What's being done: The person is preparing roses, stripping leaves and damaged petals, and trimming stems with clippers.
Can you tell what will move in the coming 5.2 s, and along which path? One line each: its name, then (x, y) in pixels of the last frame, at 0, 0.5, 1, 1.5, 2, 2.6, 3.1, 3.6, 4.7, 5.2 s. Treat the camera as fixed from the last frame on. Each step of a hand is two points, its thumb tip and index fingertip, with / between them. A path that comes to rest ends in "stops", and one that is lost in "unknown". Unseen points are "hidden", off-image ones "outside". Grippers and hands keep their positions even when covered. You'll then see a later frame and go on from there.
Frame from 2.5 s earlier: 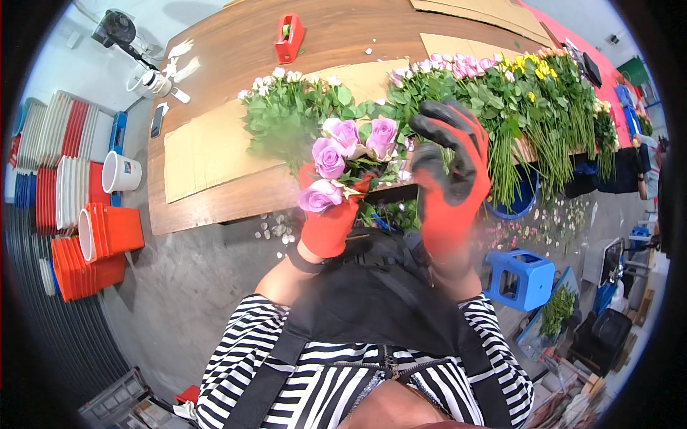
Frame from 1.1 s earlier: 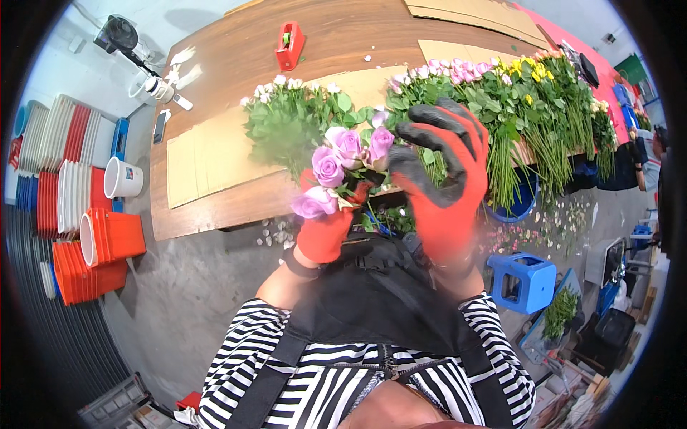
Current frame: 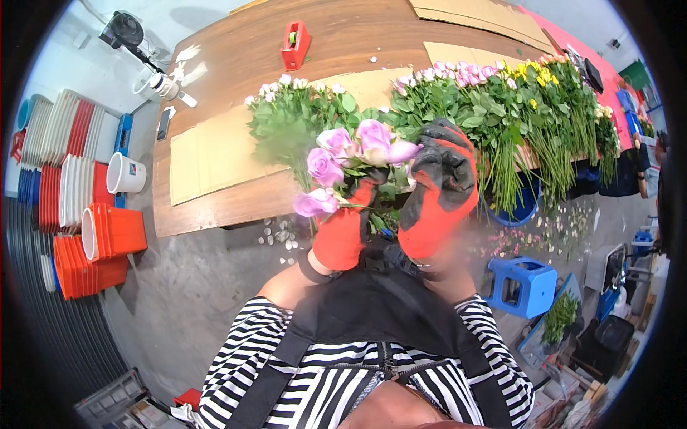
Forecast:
bunch of lavender roses: (349, 166) (297, 134) (391, 113) (458, 120) (432, 113) stops
single lavender rose: hidden hidden hidden hidden (351, 123) (332, 126) (373, 139) (308, 122) (375, 156) (386, 161)
left hand: (358, 208)/(367, 175) (263, 116)/(274, 89) (318, 127)/(325, 109) (318, 173)/(328, 167) (324, 177)/(332, 173) (310, 113)/(315, 107) (355, 136)/(359, 127) (283, 114)/(291, 108) (370, 176)/(365, 160) (374, 184)/(366, 170)
right hand: (409, 165)/(433, 137) (383, 219)/(375, 156) (421, 204)/(425, 180) (454, 169)/(465, 161) (382, 205)/(389, 201) (428, 236)/(424, 222) (379, 183)/(396, 129) (407, 232)/(406, 205) (396, 165)/(402, 138) (393, 174)/(405, 152)

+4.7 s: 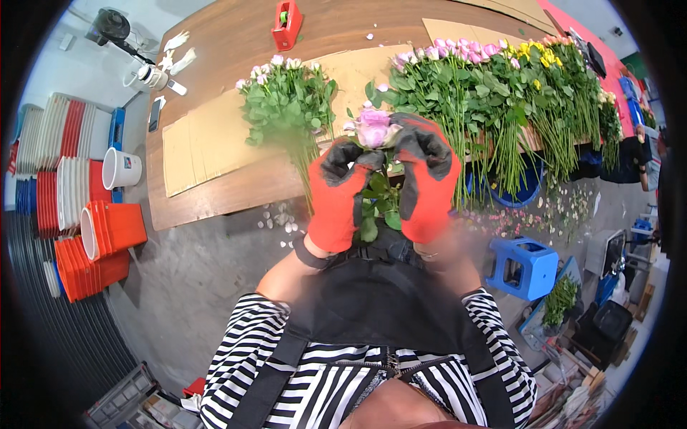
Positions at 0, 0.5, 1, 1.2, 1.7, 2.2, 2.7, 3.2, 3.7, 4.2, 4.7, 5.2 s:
single lavender rose: (374, 139) (386, 145) (372, 138) (379, 139) (380, 137) (379, 138) (388, 139) (371, 132) (386, 170) (373, 181) (239, 168) (237, 186)
left hand: (369, 163)/(363, 146) (373, 172)/(365, 157) (366, 164)/(360, 144) (370, 165)/(364, 143) (370, 160)/(371, 147) (371, 158)/(373, 152) (375, 155)/(377, 152) (366, 149)/(373, 147) (392, 172)/(402, 161) (363, 181)/(378, 169) (224, 161)/(236, 151) (234, 173)/(248, 163)
right hand: (397, 152)/(404, 122) (394, 162)/(407, 138) (409, 170)/(422, 143) (397, 158)/(415, 122) (447, 166)/(422, 147) (393, 149)/(405, 122) (431, 163)/(433, 132) (393, 170)/(407, 152) (412, 162)/(393, 124) (388, 146)/(374, 142) (379, 167)/(378, 143) (354, 169)/(357, 140)

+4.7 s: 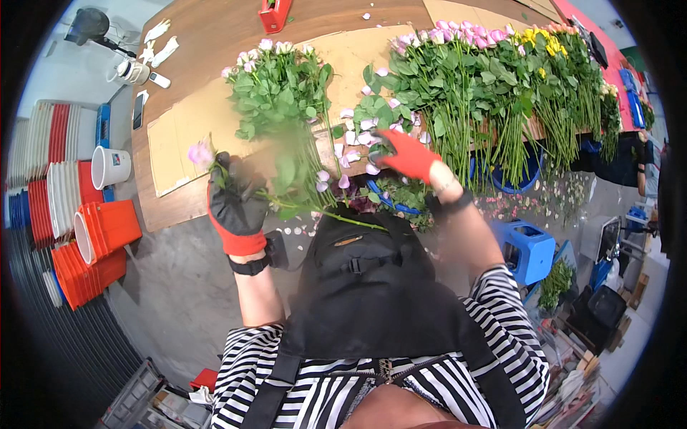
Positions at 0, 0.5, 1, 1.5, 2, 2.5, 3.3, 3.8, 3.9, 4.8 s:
single lavender rose: (231, 177) (231, 192) (243, 173) (230, 179) (223, 175) (244, 132) (279, 147) (246, 130) (253, 132) (329, 177)
single pale pink rose: (320, 86) (320, 86) (320, 86) (320, 86) (320, 86) (315, 76) (320, 106) (295, 89) (300, 94) (374, 136)
left hand: (214, 171)/(226, 158) (225, 178)/(240, 165) (240, 157)/(254, 147) (225, 166)/(241, 153) (226, 161)/(242, 149) (280, 121)/(280, 108) (301, 137)/(290, 124) (282, 140)/(289, 124) (289, 146)/(295, 129) (359, 179)/(341, 153)
right hand: (382, 162)/(381, 134) (354, 161)/(357, 129) (383, 157)/(392, 133) (339, 177)/(337, 150) (334, 134)/(339, 124) (391, 163)/(385, 148) (378, 182)/(383, 157) (410, 196)/(404, 157) (407, 177)/(391, 141) (393, 177)/(409, 144)

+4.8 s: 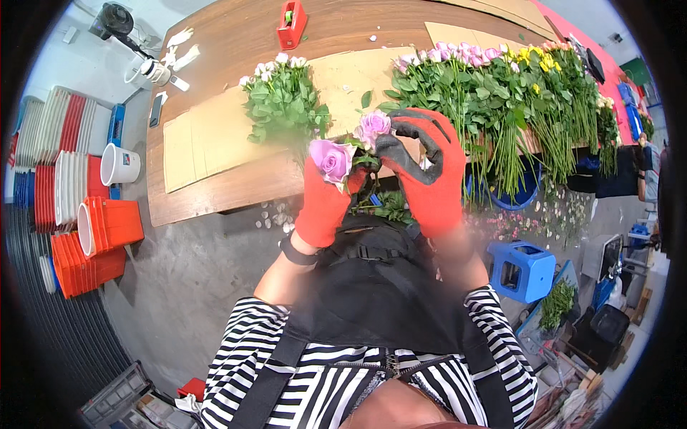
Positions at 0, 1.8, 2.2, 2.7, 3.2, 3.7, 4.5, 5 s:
single lavender rose: (332, 163) (332, 162) (327, 160) (332, 168) (332, 170) (326, 158) (320, 147) (329, 157)
single pale pink rose: (372, 131) (385, 128) (380, 131) (393, 136) (378, 129) (373, 123) stops
left hand: (358, 167)/(342, 143) (370, 171)/(352, 142) (362, 167)/(343, 134) (354, 163)/(357, 139) (354, 166)/(338, 136) (358, 160)/(343, 131) (361, 153)/(362, 132) (372, 155)/(351, 135)
right hand: (386, 156)/(398, 125) (403, 161)/(419, 132) (426, 136)/(441, 106) (426, 125)/(409, 121) (381, 151)/(400, 129) (405, 136)/(408, 106) (424, 120)/(415, 113) (379, 146)/(395, 119)

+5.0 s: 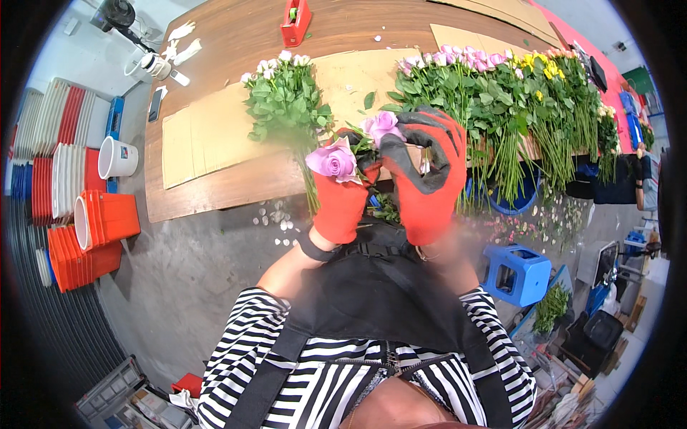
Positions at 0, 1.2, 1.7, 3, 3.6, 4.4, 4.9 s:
bunch of lavender roses: (442, 94) (442, 94) (442, 94) (442, 94) (442, 94) (461, 117) (466, 108)
single lavender rose: (333, 162) (338, 156) (329, 147) (332, 147) (263, 100) hidden hidden
single pale pink rose: (381, 129) (384, 128) (370, 120) (374, 117) (287, 75) hidden hidden
left hand: (377, 161)/(356, 139) (376, 164)/(363, 143) (359, 157)/(343, 135) (363, 141)/(363, 129) (308, 82)/(317, 81) (419, 164)/(438, 174) (414, 159)/(434, 170)
right hand: (386, 154)/(404, 129) (412, 149)/(414, 134) (411, 160)/(421, 133) (391, 150)/(410, 128) (392, 216)/(401, 172) (443, 172)/(468, 164) (436, 172)/(469, 161)

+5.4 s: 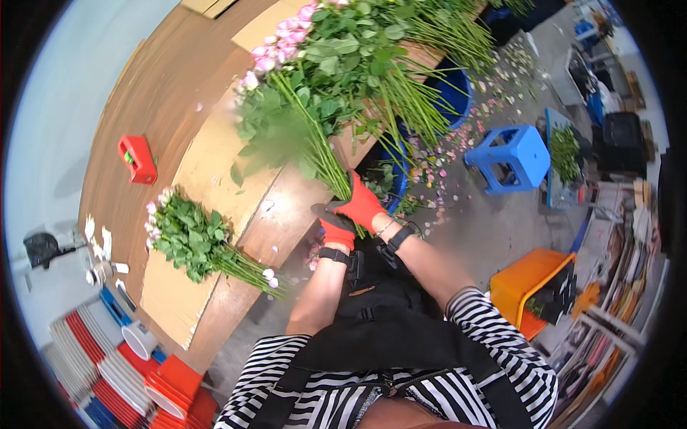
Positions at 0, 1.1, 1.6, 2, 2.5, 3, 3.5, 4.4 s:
bunch of lavender roses: (292, 131) outside outside outside outside outside stops
bunch of small pale pink roses: (193, 238) (193, 238) (193, 238) (193, 238) (193, 238) (193, 238) (184, 237) (216, 172)
left hand: (312, 202)/(336, 201) (363, 156)/(324, 142) (352, 178)/(316, 155) (354, 182)/(320, 161) (355, 175)/(320, 171) (268, 263)/(242, 296) (251, 258)/(239, 263) (276, 217)/(264, 216)
right hand: (331, 209)/(348, 170) (529, 38)/(541, 29) outside outside outside (462, 57)/(455, 25) (330, 199)/(309, 179) (293, 202)/(288, 190)

